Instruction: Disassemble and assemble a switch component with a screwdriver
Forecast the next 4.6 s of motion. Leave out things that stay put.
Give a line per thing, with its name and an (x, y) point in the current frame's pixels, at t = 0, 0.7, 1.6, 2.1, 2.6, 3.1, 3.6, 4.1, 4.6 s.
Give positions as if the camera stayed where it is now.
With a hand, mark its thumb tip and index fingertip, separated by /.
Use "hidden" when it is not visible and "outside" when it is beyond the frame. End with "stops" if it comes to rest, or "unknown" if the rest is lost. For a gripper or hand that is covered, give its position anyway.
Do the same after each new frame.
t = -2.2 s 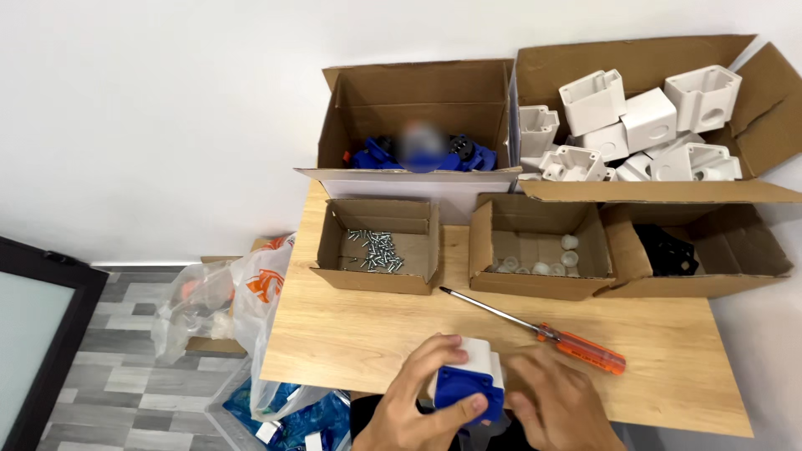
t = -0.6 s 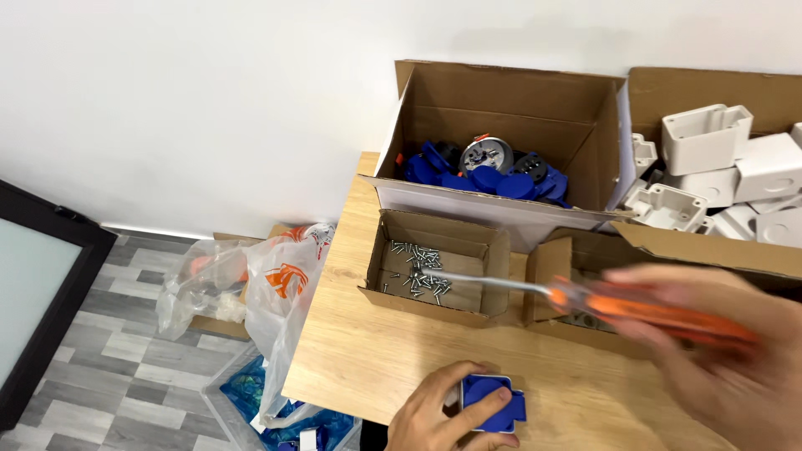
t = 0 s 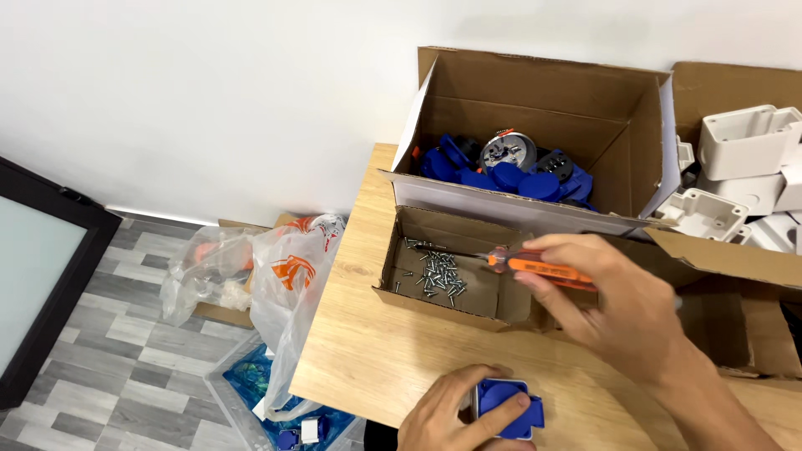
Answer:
blue and white switch socket: (508, 408) (513, 419) (513, 419) (513, 419) (518, 413) (521, 420) stops
orange-handled screwdriver: (508, 261) (695, 448) outside outside outside outside outside outside outside
small silver screw: hidden (476, 375) (466, 446) outside (554, 435) outside outside hidden hidden
left hand: (532, 433)/(523, 395) outside/(450, 393) outside outside (531, 440)/(521, 415) outside/(521, 420) (551, 442)/(527, 416) (550, 438)/(554, 409) (551, 437)/(558, 408)
right hand: (526, 277)/(534, 255) outside outside outside outside outside outside outside outside

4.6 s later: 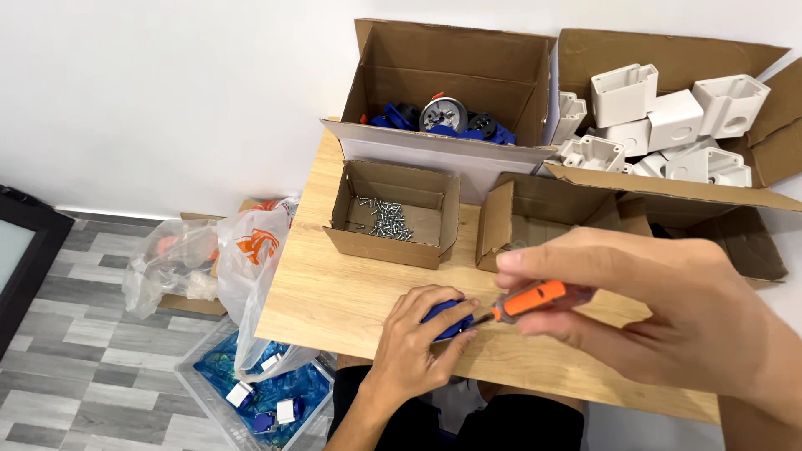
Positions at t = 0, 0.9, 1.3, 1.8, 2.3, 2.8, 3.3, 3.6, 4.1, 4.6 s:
orange-handled screwdriver: (524, 303) (529, 295) (516, 301) (522, 307) (522, 303) (514, 294) (517, 305) (515, 304) (505, 303) (499, 314)
right hand: (530, 323)/(508, 265) (514, 315)/(497, 256) (483, 318)/(492, 256) (475, 321)/(488, 272) (518, 327)/(492, 255) (525, 318)/(485, 242) (459, 321)/(489, 278) (523, 326)/(480, 254) (491, 325)/(474, 256) (469, 335)/(475, 276)

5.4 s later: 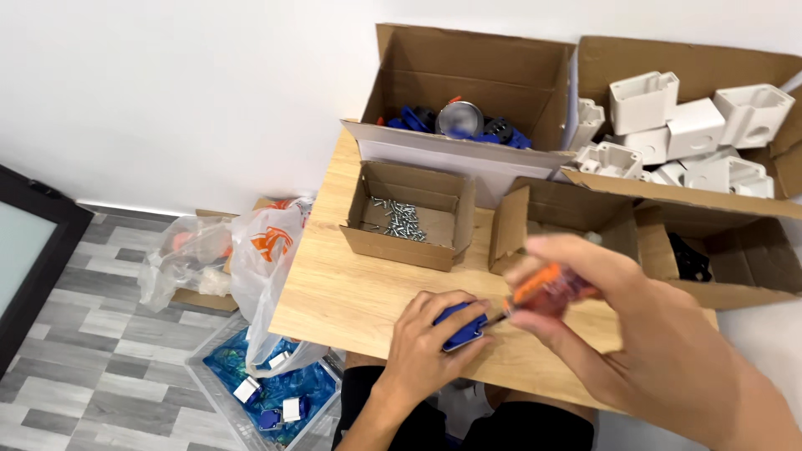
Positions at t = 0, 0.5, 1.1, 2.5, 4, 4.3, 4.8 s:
orange-handled screwdriver: (536, 293) (539, 317) (551, 234) (574, 356) (550, 429) (537, 436) (507, 439)
small silver screw: hidden hidden hidden (426, 319) (411, 376) (408, 375) hidden
left hand: (494, 335)/(484, 304) (491, 325)/(484, 302) (470, 299)/(480, 285) (391, 354)/(392, 306) (406, 375)/(414, 370) (405, 376)/(416, 373) outside/(476, 409)
right hand: (521, 321)/(530, 240) (525, 350)/(530, 285) (598, 227)/(593, 217) (667, 372)/(637, 365) (581, 426)/(550, 431) outside/(576, 441) outside/(520, 395)

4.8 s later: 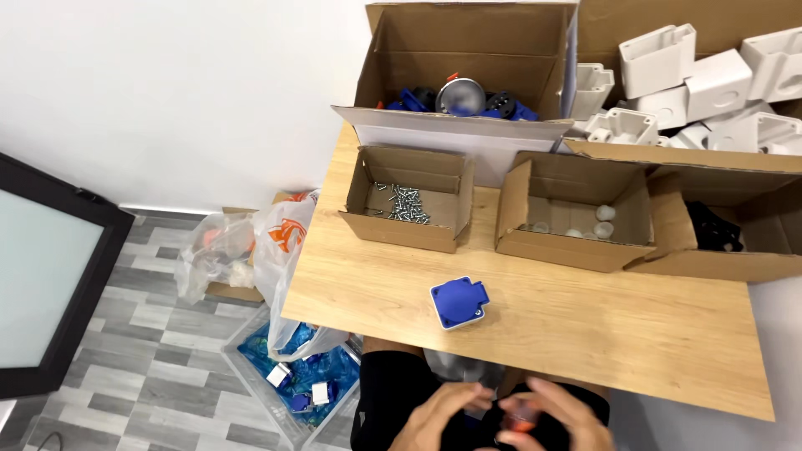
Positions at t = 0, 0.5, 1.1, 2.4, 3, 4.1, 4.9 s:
orange-handled screwdriver: (520, 416) (430, 410) (369, 319) (429, 295) (410, 275) (446, 302) hidden
small silver screw: hidden hidden (443, 327) (465, 308) (463, 330) (465, 336) (468, 340)
left hand: (487, 442)/(482, 385) (443, 430)/(411, 365) (383, 325)/(312, 299) (423, 310)/(424, 296) (365, 314)/(408, 321) (371, 299)/(424, 318) (378, 321)/(438, 337)
right hand: (508, 435)/(532, 372) (462, 399)/(478, 338) (453, 328)/(459, 278) (452, 328)/(459, 278) (453, 330)/(458, 279) stops

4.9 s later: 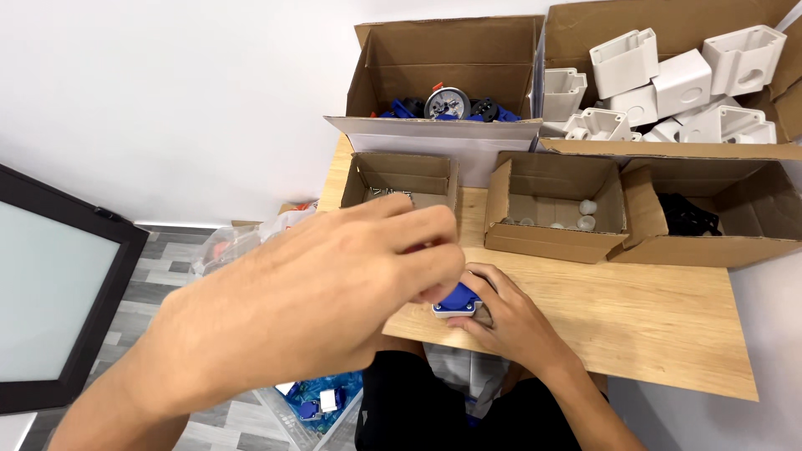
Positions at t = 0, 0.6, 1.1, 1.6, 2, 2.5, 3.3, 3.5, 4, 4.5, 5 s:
blue and white switch socket: (456, 298) (457, 295) (456, 296) (458, 299) (459, 296) (458, 300) (458, 299) (458, 297) (476, 292) (459, 295) (460, 301)
orange-handled screwdriver: hidden hidden hidden (418, 224) (420, 229) (421, 247) (423, 276) (425, 262) (452, 291) (416, 252) (419, 259)
left hand: (361, 294)/(410, 303) (465, 249)/(414, 233) (391, 297)/(439, 284) (416, 265)/(420, 254) (421, 289)/(440, 250) (368, 294)/(421, 284) (370, 284)/(410, 288) (404, 270)/(454, 258) (459, 295)/(450, 251) (426, 272)/(428, 212) (414, 267)/(446, 216)
right hand: (447, 322)/(454, 274) (448, 320)/(453, 272) (446, 321)/(454, 280) (448, 322)/(454, 274) (447, 322)/(452, 273) (447, 321)/(455, 277) (448, 321)/(454, 271) (449, 322)/(455, 273) (467, 311)/(468, 298) (449, 319)/(452, 272) (450, 321)/(453, 276)

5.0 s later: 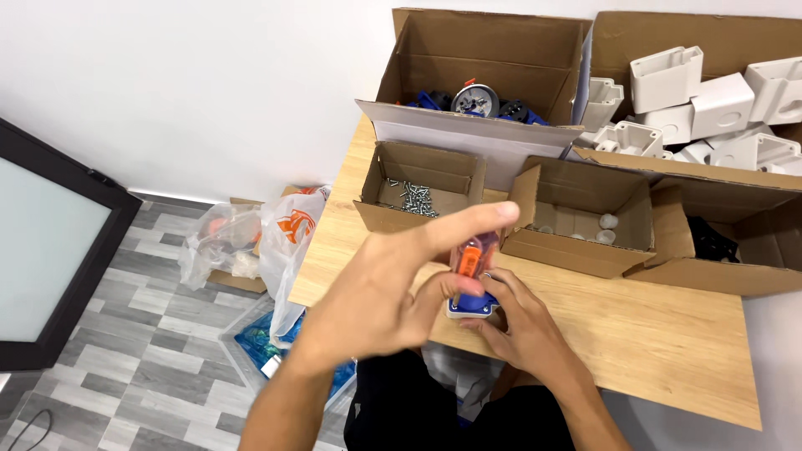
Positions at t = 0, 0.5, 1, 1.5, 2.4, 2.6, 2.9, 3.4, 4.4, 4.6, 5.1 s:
orange-handled screwdriver: (470, 261) (459, 256) (464, 257) (395, 217) (623, 293) (628, 295) (621, 305) (625, 322) (573, 362) (567, 368) (561, 370)
small silver screw: hidden hidden hidden hidden hidden hidden hidden hidden (427, 309) (422, 319) (422, 331)
left hand: (464, 269)/(504, 219) (472, 282)/(478, 203) (454, 278)/(493, 218) (429, 259)/(360, 170) (421, 179)/(427, 183) (415, 196)/(418, 187) (409, 192)/(422, 190) (413, 186)/(432, 190) (426, 313)/(432, 303) (419, 320)/(429, 314) (417, 327)/(424, 330)
right hand: (463, 323)/(471, 278) (464, 321)/(471, 275) (463, 321)/(471, 276) (463, 322)/(470, 270) (669, 343)/(661, 319) (671, 349)/(658, 326) (665, 348)/(650, 327) (669, 360)/(653, 340) (651, 395)/(640, 374) (641, 400)/(638, 382) (631, 410)/(626, 399)

